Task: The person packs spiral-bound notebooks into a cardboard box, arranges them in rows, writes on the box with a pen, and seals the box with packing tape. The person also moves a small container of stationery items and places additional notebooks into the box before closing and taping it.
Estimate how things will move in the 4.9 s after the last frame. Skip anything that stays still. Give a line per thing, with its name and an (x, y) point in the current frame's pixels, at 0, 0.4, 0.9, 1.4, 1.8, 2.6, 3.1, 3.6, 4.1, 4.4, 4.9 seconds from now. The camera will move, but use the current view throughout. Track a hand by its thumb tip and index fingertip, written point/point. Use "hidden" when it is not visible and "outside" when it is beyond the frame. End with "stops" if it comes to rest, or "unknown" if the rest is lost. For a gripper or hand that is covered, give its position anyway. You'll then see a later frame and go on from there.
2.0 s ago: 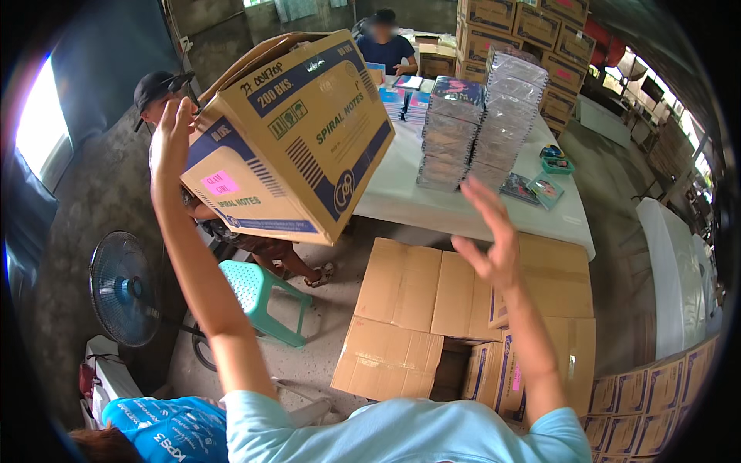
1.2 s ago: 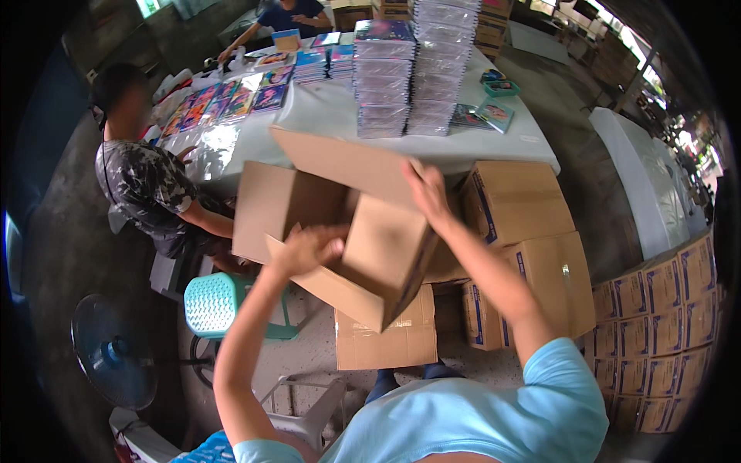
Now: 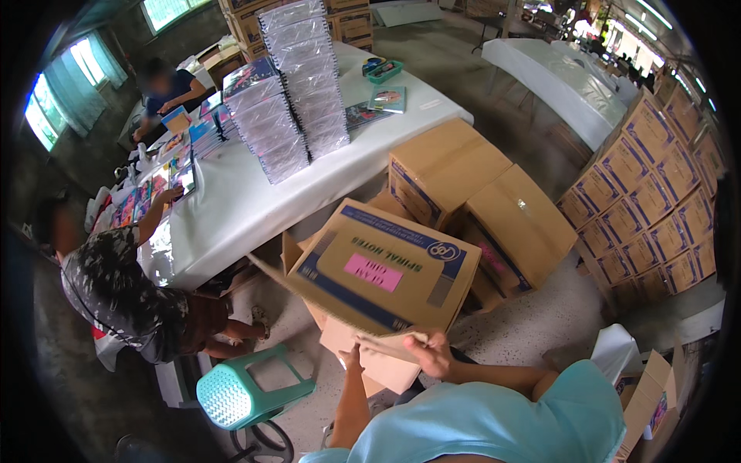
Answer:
cardboard spiral notes box: (376, 278) (334, 314) (349, 301) (364, 287) (359, 291) (365, 282) (374, 290) (337, 248) (330, 242) stops
wrapped Glam Girl notebook pack: (292, 19) (292, 19) (292, 19) (292, 19) (292, 19) (292, 19) (292, 19) (292, 19) (292, 19) (292, 19) (281, 31)
wrapped Glam Girl notebook pack: (299, 44) (299, 44) (299, 44) (299, 44) (299, 44) (299, 44) (299, 44) (299, 44) (299, 44) (299, 44) (266, 22)
left hand: (358, 337)/(338, 350) (328, 381)/(329, 379) (401, 342)/(399, 341) (318, 340)/(327, 322) (292, 311)/(305, 279) (289, 306)/(302, 291) (290, 263)/(298, 248) (266, 200)/(269, 182) (243, 196)/(259, 176) (249, 35)/(269, 42) (237, 35)/(233, 13)
right hand: (403, 340)/(402, 348) (416, 244)/(415, 254) (381, 314)/(376, 300) (454, 250)/(451, 227) (435, 281)/(439, 255) (411, 258)/(449, 250) (322, 346)/(323, 338) (299, 310)/(305, 302) (274, 273)/(289, 260) outside/(343, 2) (311, 42)/(313, 40)

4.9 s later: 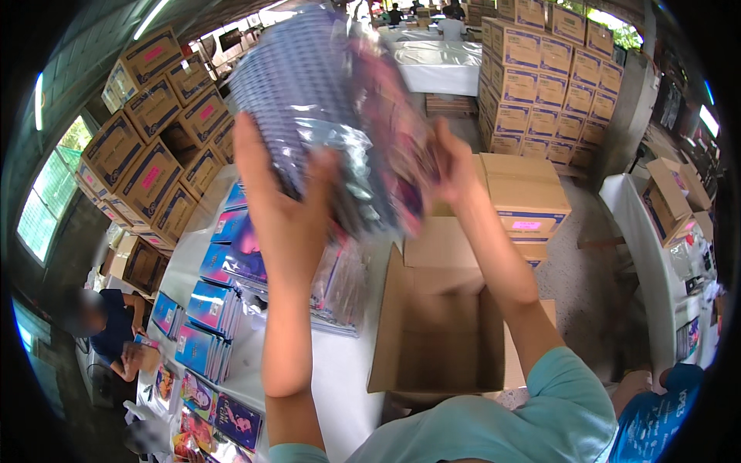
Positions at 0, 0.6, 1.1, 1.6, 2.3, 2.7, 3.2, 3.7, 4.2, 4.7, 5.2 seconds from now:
wrapped Glam Girl notebook pack: (376, 122) (494, 300) (424, 314) (419, 307) stops
wrapped Glam Girl notebook pack: (303, 122) (431, 385) (428, 391) (453, 340) (458, 316) (456, 308) stops
wrapped Glam Girl notebook pack: (249, 249) (249, 249) (249, 249) (249, 249) (249, 249) (249, 249) (274, 263) (402, 307) (475, 329) (425, 361) (413, 359)
wrapped Glam Girl notebook pack: (318, 279) (318, 279) (318, 279) (318, 279) (318, 279) (318, 279) (304, 296) (354, 342) (433, 370) (400, 399) (452, 363)
left hand: (324, 146)/(242, 117) (414, 393)/(400, 369) (410, 398)/(402, 382) (427, 371)/(407, 351) (428, 391)/(416, 369) (280, 358)/(251, 338) (244, 308)/(259, 287) (434, 388)/(313, 341) (426, 393)/(397, 360) (392, 423)/(359, 395) (443, 388)/(412, 359)
right hand: (429, 126)/(407, 125) (506, 304)/(522, 273) (427, 325)/(431, 317) (456, 341)/(473, 310) (456, 354)/(449, 331) (399, 215)/(396, 204) (324, 250)/(333, 242) (405, 294)/(374, 306) (502, 328)/(489, 334) (431, 366)/(438, 365) (470, 357)/(484, 322)

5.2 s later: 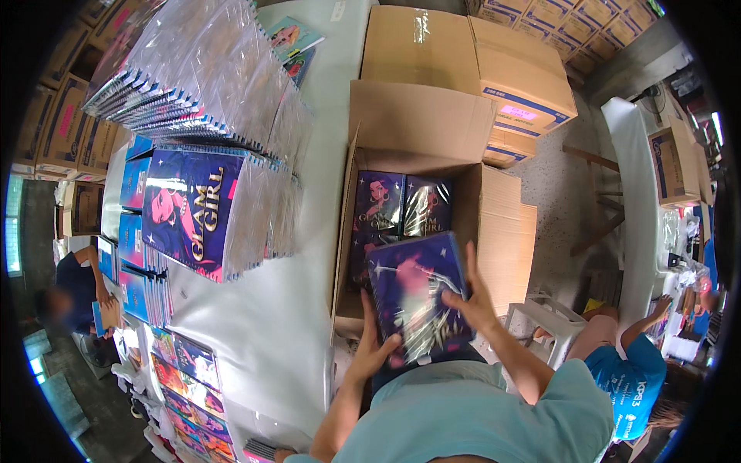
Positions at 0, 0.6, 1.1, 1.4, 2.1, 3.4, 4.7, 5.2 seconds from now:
wrapped Glam Girl notebook pack: (419, 297) (422, 269) stops
wrapped Glam Girl notebook pack: (145, 58) (145, 58) (145, 58) (153, 36) (447, 178) (381, 203) stops
wrapped Glam Girl notebook pack: (185, 81) (185, 81) (185, 81) (174, 80) (329, 197) (384, 273) stops
wrapped Glam Girl notebook pack: (195, 211) (195, 211) (195, 211) (195, 211) (195, 211) (195, 211) (208, 239) (428, 209)
wrapped Glam Girl notebook pack: hidden hidden hidden hidden hidden (246, 229) (260, 253) (340, 265)
left hand: (404, 340)/(366, 290) (371, 324)/(373, 317) (328, 351)/(296, 274) (142, 127)/(168, 130) (401, 289)/(261, 187) (367, 293)/(343, 274) (200, 284)/(212, 259) (374, 369)/(291, 307)
right hand: (444, 296)/(466, 245) (418, 295)/(412, 267) (372, 130)/(368, 101) outside (470, 185)/(435, 168) (398, 271)/(399, 262) (218, 236)/(230, 195) (478, 232)/(462, 222)

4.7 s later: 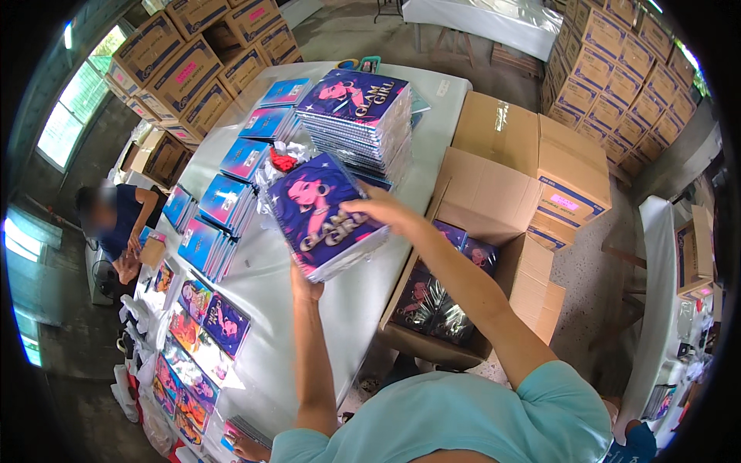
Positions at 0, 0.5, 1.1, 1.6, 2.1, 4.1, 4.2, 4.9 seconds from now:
wrapped Glam Girl notebook pack: (324, 211) (484, 240) (482, 265) (486, 260) (486, 260) (486, 260) (486, 260) hidden
wrapped Glam Girl notebook pack: (342, 249) (419, 266) (429, 334) (465, 316) stops
wrapped Glam Girl notebook pack: (353, 100) (353, 100) (353, 100) (353, 100) (353, 100) (445, 244) stops
wrapped Glam Girl notebook pack: (357, 130) (357, 130) (357, 130) (357, 130) (357, 130) (428, 337) (428, 335) (487, 256)
left hand: (293, 245)/(309, 232) (432, 320)/(391, 259) (412, 338)/(402, 314) (443, 315)/(438, 313) (442, 344)/(447, 312) (403, 340)/(399, 315) (404, 338)/(401, 313) (416, 263)/(409, 265)
right hand: (343, 206)/(350, 190) (515, 265)/(505, 257) (483, 280)/(509, 261) (473, 319)/(486, 304) (448, 326)/(452, 313) (455, 264)/(470, 258) (450, 265)/(465, 260) (495, 257)/(521, 232)

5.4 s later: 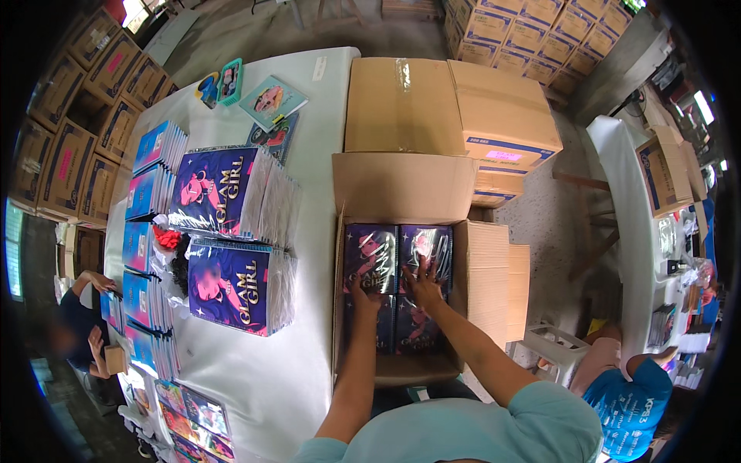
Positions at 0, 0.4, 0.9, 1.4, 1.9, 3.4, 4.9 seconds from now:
wrapped Glam Girl notebook pack: (229, 286) (229, 286) (243, 301) (267, 339) (451, 314) (366, 325) (363, 338)
wrapped Glam Girl notebook pack: hidden hidden (270, 320) (234, 360) (335, 408) (423, 322) (422, 334)
wrapped Glam Girl notebook pack: (215, 190) (215, 190) (215, 190) (215, 190) (215, 190) (215, 190) (337, 264)
wrapped Glam Girl notebook pack: hidden hidden (233, 213) (233, 213) (233, 213) (233, 213) (267, 276)
left hand: (356, 273)/(365, 273) (349, 334)/(345, 306) (228, 326)/(244, 302) (285, 403)/(200, 370) (316, 452)/(265, 397) (391, 356)/(380, 331) (326, 350)/(203, 297)
right hand: (407, 289)/(404, 266) (399, 247)/(401, 234) (270, 296)/(295, 256) (298, 306)/(275, 313) (481, 312)/(462, 314) (426, 347)/(408, 331) (364, 255)/(315, 246)

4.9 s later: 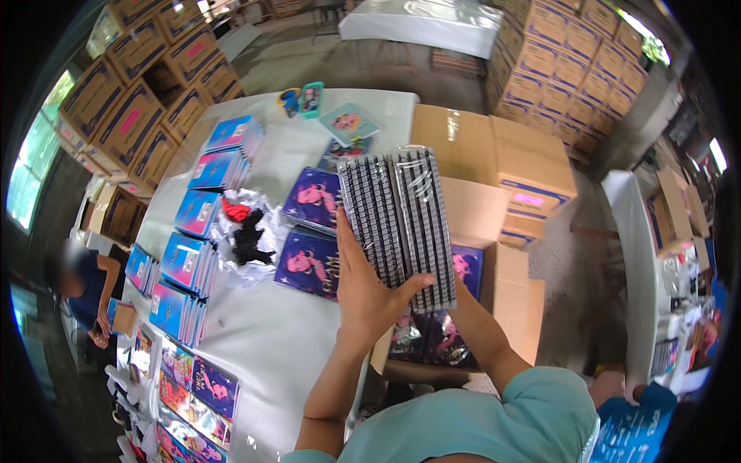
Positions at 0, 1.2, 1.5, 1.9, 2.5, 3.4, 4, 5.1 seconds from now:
wrapped Glam Girl notebook pack: (424, 228) (416, 264) (416, 264) (406, 269) (418, 268) stops
wrapped Glam Girl notebook pack: (373, 226) (440, 328) (471, 276) (459, 271) stops
wrapped Glam Girl notebook pack: (315, 199) (315, 199) (315, 199) (315, 199) (315, 199) (317, 216) (424, 331) (402, 328)
wrapped Glam Girl notebook pack: (309, 265) (309, 265) (309, 265) (309, 265) (309, 265) (307, 267) (330, 393) (451, 332)
left hand: (420, 274)/(339, 215) (418, 345)/(404, 313) (442, 295)/(430, 288) (396, 286)/(394, 296) (422, 290)/(421, 283) (305, 271)/(289, 282) (277, 421)/(291, 388) (439, 357)/(436, 337)
right hand: (440, 228)/(400, 222) (455, 305)/(463, 284) (479, 279)/(495, 249) (453, 299)/(439, 279) (430, 233)/(432, 221) (359, 240)/(356, 180) (451, 334)/(447, 326) (449, 359)/(439, 337)

